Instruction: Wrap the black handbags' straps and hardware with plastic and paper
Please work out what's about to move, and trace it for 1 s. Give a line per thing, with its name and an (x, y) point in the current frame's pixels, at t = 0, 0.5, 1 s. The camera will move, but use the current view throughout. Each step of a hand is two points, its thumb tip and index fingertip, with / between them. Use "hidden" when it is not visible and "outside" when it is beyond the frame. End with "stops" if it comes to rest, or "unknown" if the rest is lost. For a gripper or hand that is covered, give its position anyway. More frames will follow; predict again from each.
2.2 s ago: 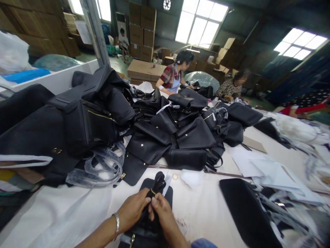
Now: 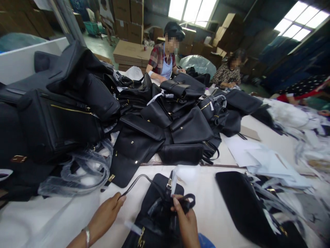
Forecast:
black backpack with gold zipper: (157, 222) outside outside
left hand: (124, 197)/(124, 204) outside outside
right hand: (177, 200)/(175, 197) outside outside

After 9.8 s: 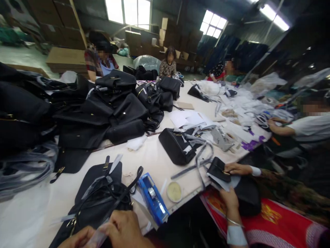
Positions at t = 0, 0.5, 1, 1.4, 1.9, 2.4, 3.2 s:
clear plastic strap sleeve: (98, 236) (71, 238) (38, 241) (37, 247) outside outside outside
right hand: (103, 229)/(108, 233) (178, 192)/(183, 189) (179, 195)/(174, 190) (133, 195)/(138, 201) outside (98, 222)/(96, 223) (83, 223)/(83, 227)

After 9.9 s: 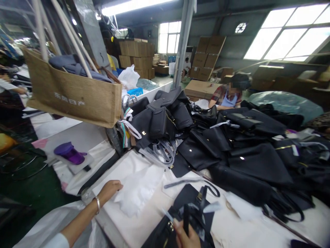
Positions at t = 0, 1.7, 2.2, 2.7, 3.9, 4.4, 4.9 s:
clear plastic strap sleeve: hidden (170, 200) (168, 222) outside (178, 247) outside outside
left hand: (122, 186)/(118, 191) (137, 188)/(133, 182) (141, 220)/(145, 225) unknown

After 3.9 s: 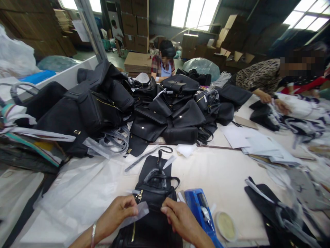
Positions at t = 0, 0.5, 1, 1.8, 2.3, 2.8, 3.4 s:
clear plastic strap sleeve: (139, 160) (139, 160) (139, 160) (139, 160) (139, 160) (139, 160) (131, 159)
clear plastic strap sleeve: (135, 214) (137, 216) (142, 219) (139, 208) (143, 197) (131, 185) (116, 169)
left hand: (140, 211)/(135, 215) (140, 214)/(136, 217) (146, 216)/(143, 218) (141, 210)/(134, 212) unknown
right hand: (165, 209)/(167, 217) (164, 210)/(165, 218) (156, 216)/(156, 221) (156, 218)/(156, 208) (152, 202)/(150, 198) (160, 143)/(157, 141) (148, 161)/(145, 164)

